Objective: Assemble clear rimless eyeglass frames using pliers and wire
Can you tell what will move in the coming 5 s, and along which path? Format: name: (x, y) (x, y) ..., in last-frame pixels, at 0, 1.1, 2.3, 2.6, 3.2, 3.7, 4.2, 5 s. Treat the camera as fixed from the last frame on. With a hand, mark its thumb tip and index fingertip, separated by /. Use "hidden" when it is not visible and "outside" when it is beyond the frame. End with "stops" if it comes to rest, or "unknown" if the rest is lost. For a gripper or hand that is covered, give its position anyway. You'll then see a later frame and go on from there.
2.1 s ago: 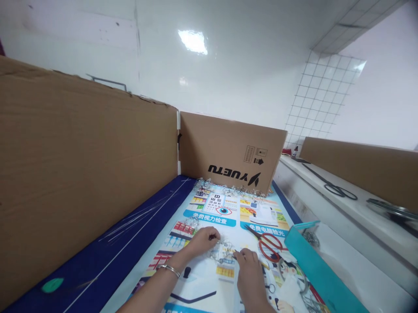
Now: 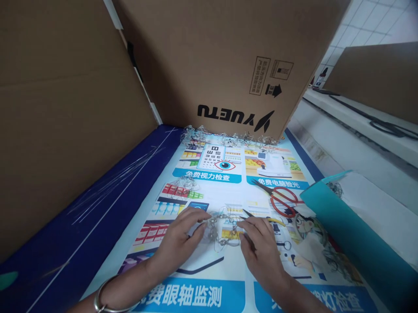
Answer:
left hand: (205, 224)/(211, 217) (211, 237)/(222, 236) (206, 248)/(212, 251) (210, 249)/(208, 252) (213, 249)/(204, 252) (213, 246)/(211, 248) (212, 244)/(214, 244) (214, 249)/(225, 246)
right hand: (245, 235)/(238, 224) (238, 243)/(226, 236) (238, 242)/(233, 242) (239, 240)/(235, 242) (241, 239)/(236, 241) (239, 241)/(236, 237) (242, 236)/(237, 230) (251, 237)/(243, 229)

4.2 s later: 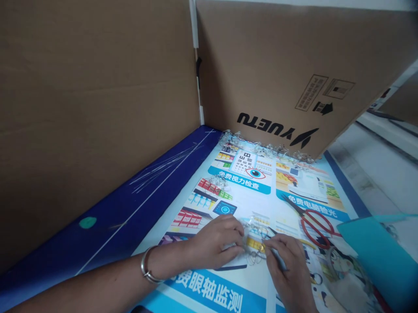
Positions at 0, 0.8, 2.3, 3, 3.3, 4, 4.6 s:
looped silver wire frame: (254, 237) (257, 243) (254, 245) (254, 245) (256, 247) (251, 239) (246, 239)
left hand: (241, 249)/(242, 249) (240, 255)/(252, 256) (239, 249)/(244, 257) (240, 250)/(244, 255) (242, 257)/(244, 262) (244, 231)/(238, 231) (232, 226)/(232, 224)
right hand: (269, 251)/(264, 243) (278, 255)/(270, 244) (274, 252)/(267, 253) (271, 251)/(265, 254) (273, 257)/(269, 258) (271, 251)/(267, 237) (269, 254)/(266, 240)

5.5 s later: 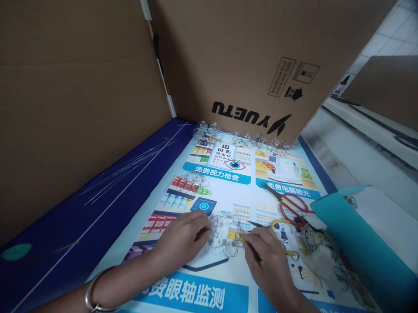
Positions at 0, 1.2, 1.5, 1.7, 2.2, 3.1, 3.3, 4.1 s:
left hand: (207, 228)/(208, 235) (206, 238)/(212, 227) (204, 236)/(213, 226) (204, 236)/(213, 227) (202, 235)/(214, 218) (216, 230)/(225, 214) (217, 231)/(225, 215) (203, 217)/(205, 217)
right hand: (248, 243)/(242, 236) (242, 248)/(243, 235) (241, 248)/(242, 232) (242, 248)/(242, 231) (242, 248)/(242, 230) (243, 251)/(245, 235) (243, 252)/(246, 234) (250, 245)/(252, 242)

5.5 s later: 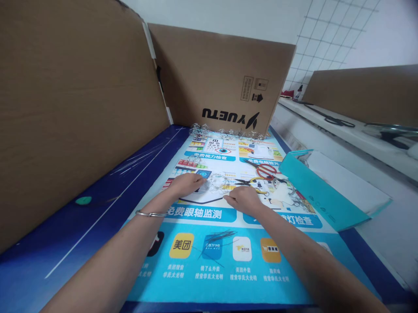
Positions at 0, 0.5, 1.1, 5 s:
bundle of short straight wires: (219, 237) (219, 237) hidden (217, 226)
left hand: (206, 180)/(199, 187) (205, 177)/(199, 185) (202, 176)/(198, 185) (212, 218)/(214, 220)
right hand: (226, 197)/(234, 201) (245, 177)/(244, 191) (201, 276)/(214, 230) (222, 217)/(222, 220)

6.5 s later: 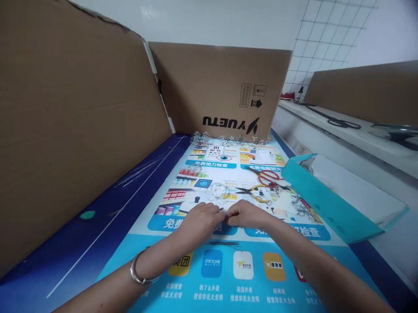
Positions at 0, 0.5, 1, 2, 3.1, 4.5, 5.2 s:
short thin wire piece: (225, 214) (224, 215) (222, 217) (225, 222) (222, 214) (219, 208) (220, 211)
left hand: (218, 219)/(222, 221) (217, 220)/(219, 224) (215, 217)/(222, 221) (222, 221)/(226, 225) (215, 219)/(217, 221) (220, 206)/(216, 212) (220, 209)/(216, 214)
right hand: (230, 224)/(231, 227) (231, 222)/(228, 224) (229, 221)/(225, 225) (230, 234)/(231, 236) (230, 219)/(225, 222) (221, 205)/(222, 207) (220, 209)/(222, 210)

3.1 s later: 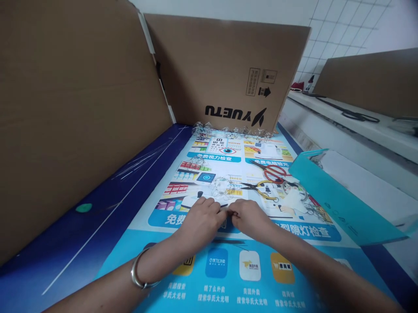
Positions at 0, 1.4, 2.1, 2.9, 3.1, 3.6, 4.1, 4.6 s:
left hand: (220, 216)/(222, 218) (227, 203)/(222, 209) (226, 206)/(222, 210) (222, 206)/(221, 210) (222, 208)/(222, 212) (222, 209)/(222, 213) (221, 213)/(223, 212) (228, 222)/(231, 223)
right hand: (236, 217)/(231, 219) (227, 202)/(228, 204) (226, 206)/(228, 207) (237, 247)/(237, 236) (238, 245)/(238, 241) (238, 241)/(239, 243) (238, 238)/(234, 242) (241, 217)/(239, 223)

